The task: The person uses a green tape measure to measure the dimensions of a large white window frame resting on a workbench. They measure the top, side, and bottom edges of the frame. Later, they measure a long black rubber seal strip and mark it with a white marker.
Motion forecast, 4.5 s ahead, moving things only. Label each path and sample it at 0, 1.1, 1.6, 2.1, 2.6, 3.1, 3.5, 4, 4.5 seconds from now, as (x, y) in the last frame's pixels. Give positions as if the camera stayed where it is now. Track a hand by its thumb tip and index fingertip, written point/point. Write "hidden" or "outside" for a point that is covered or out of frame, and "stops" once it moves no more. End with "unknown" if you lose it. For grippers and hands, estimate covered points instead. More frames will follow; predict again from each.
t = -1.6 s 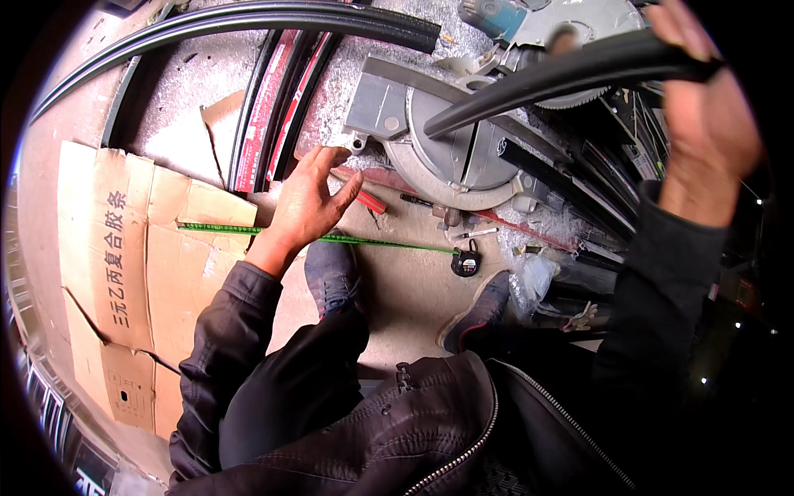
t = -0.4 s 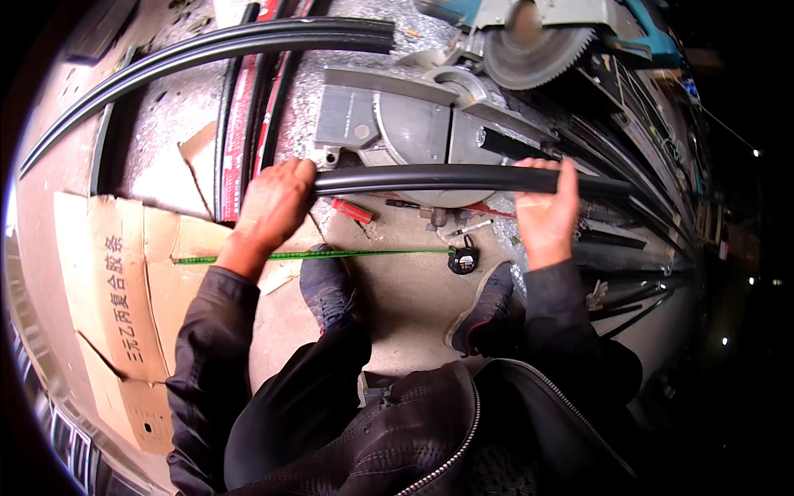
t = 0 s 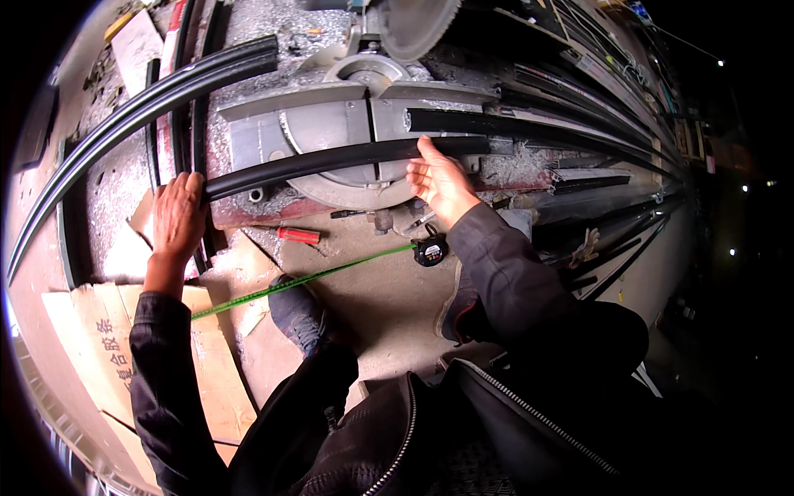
black rubber seal strip: (335, 157) (328, 160) (328, 159) (331, 154) (308, 150) stops
green tape measure with black case: (337, 269) (337, 269) (337, 269) (337, 269) (337, 269) (311, 270) (313, 251) (328, 148) (327, 153)
left hand: (203, 197)/(200, 188) (194, 197)/(194, 181) (187, 200)/(187, 180) (194, 198)/(190, 174) (211, 229)/(190, 197) (292, 296)/(278, 278) (279, 268)/(275, 259) (284, 174)/(270, 153) (274, 172)/(261, 155)
right hand: (424, 138)/(417, 160) (522, 138)/(520, 118) (536, 146)/(535, 123) (477, 147)/(477, 119) (415, 221)/(408, 199) (427, 264)/(418, 230) (458, 241)/(447, 224) (507, 152)/(508, 147) (504, 147)/(505, 143)

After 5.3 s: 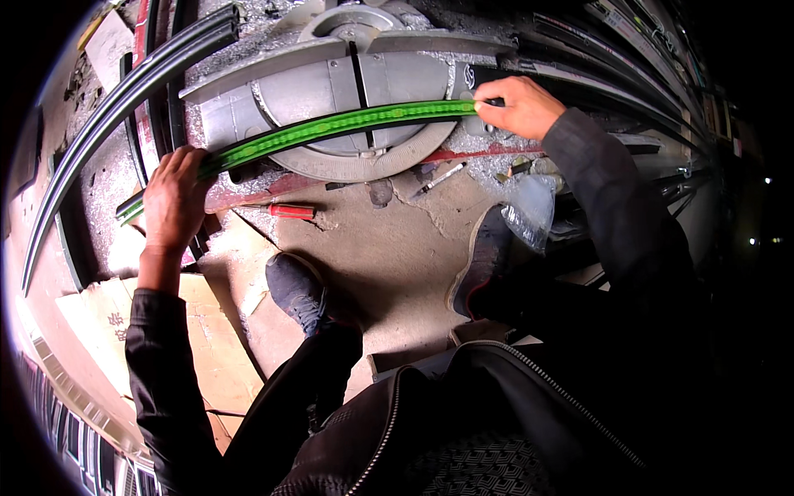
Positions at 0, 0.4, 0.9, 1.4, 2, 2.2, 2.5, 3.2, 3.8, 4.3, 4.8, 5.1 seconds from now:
black rubber seal strip: (295, 126) (280, 130) (272, 132) (266, 131) stops
green tape measure with black case: (316, 128) (296, 137) (284, 141) (278, 140) stops
left hand: (209, 176)/(205, 154) (186, 186)/(180, 166) (181, 187)/(176, 168) (176, 188)/(172, 168) stops
right hand: (481, 109)/(479, 105) (450, 114)/(451, 109) (442, 116)/(441, 107) (433, 114)/(427, 104) (426, 114)/(425, 108) (424, 113)/(425, 108) (426, 115)/(432, 108) (444, 122)/(442, 105) (439, 123)/(439, 112) (421, 117)/(428, 108) (411, 118)/(430, 115) (408, 117)/(429, 116)

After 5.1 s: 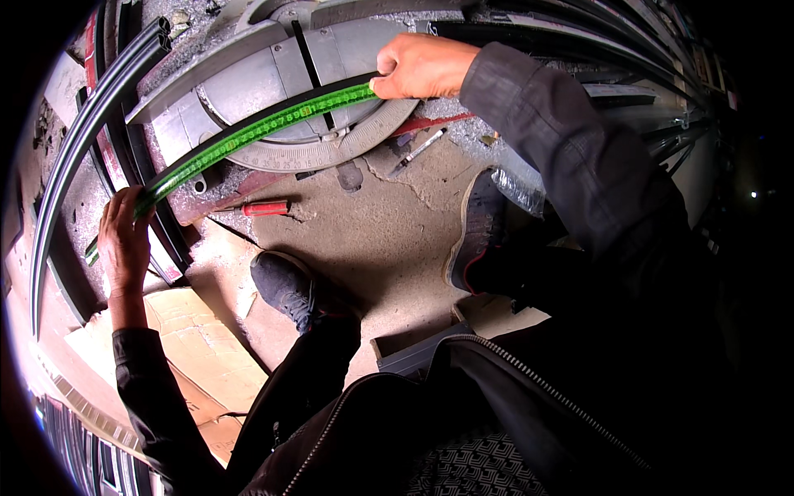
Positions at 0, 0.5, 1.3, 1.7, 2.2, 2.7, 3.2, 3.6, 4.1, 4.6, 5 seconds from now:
green tape measure with black case: (243, 135) (243, 134) (241, 135) (236, 138) (237, 137) (221, 146) (234, 138) (236, 138) (236, 139) (238, 136) (243, 134)
left hand: (145, 206)/(136, 187) (145, 206)/(136, 187) (144, 207)/(137, 188) (140, 210)/(132, 190) (144, 211)/(137, 184) (304, 155)/(296, 102) (375, 158)/(364, 113) (377, 159)/(364, 117) (373, 145)/(350, 86) (372, 145)/(368, 84) (377, 144)/(374, 84)

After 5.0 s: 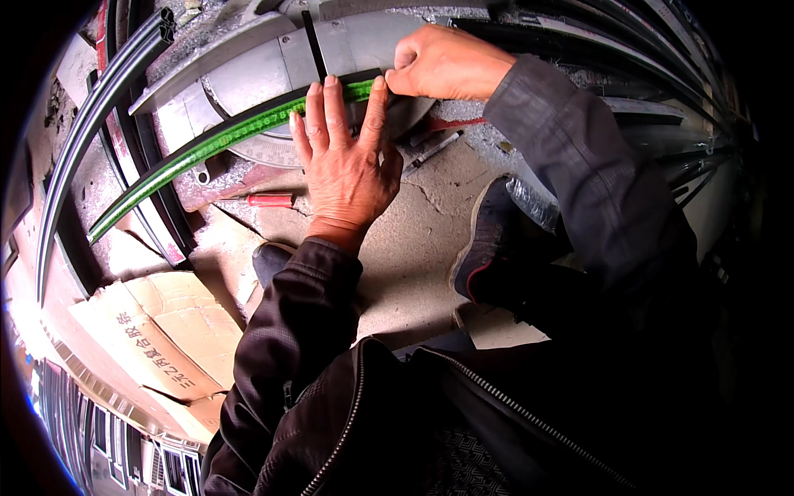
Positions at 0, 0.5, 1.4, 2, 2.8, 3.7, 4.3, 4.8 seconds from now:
white marker pen: (434, 149) (434, 149) (438, 147) (465, 127) (430, 121) (420, 14) (398, 26) (393, 30)
right hand: (390, 82)/(416, 80) (388, 67)/(414, 67) (425, 148)/(435, 153) (461, 118)/(465, 126) (407, 133)/(409, 123) (397, 24)/(402, 20) (383, 44)/(390, 42) (378, 45)/(384, 44)

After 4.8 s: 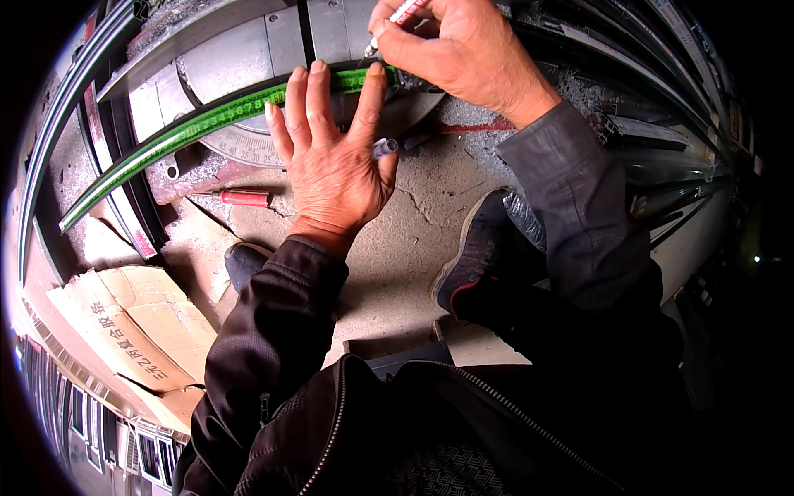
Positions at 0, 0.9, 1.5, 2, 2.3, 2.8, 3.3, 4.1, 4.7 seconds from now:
white marker pen: (403, 14) (401, 15) (400, 16) (397, 16) (396, 16) (397, 16) (395, 15) (505, 94) (433, 127)

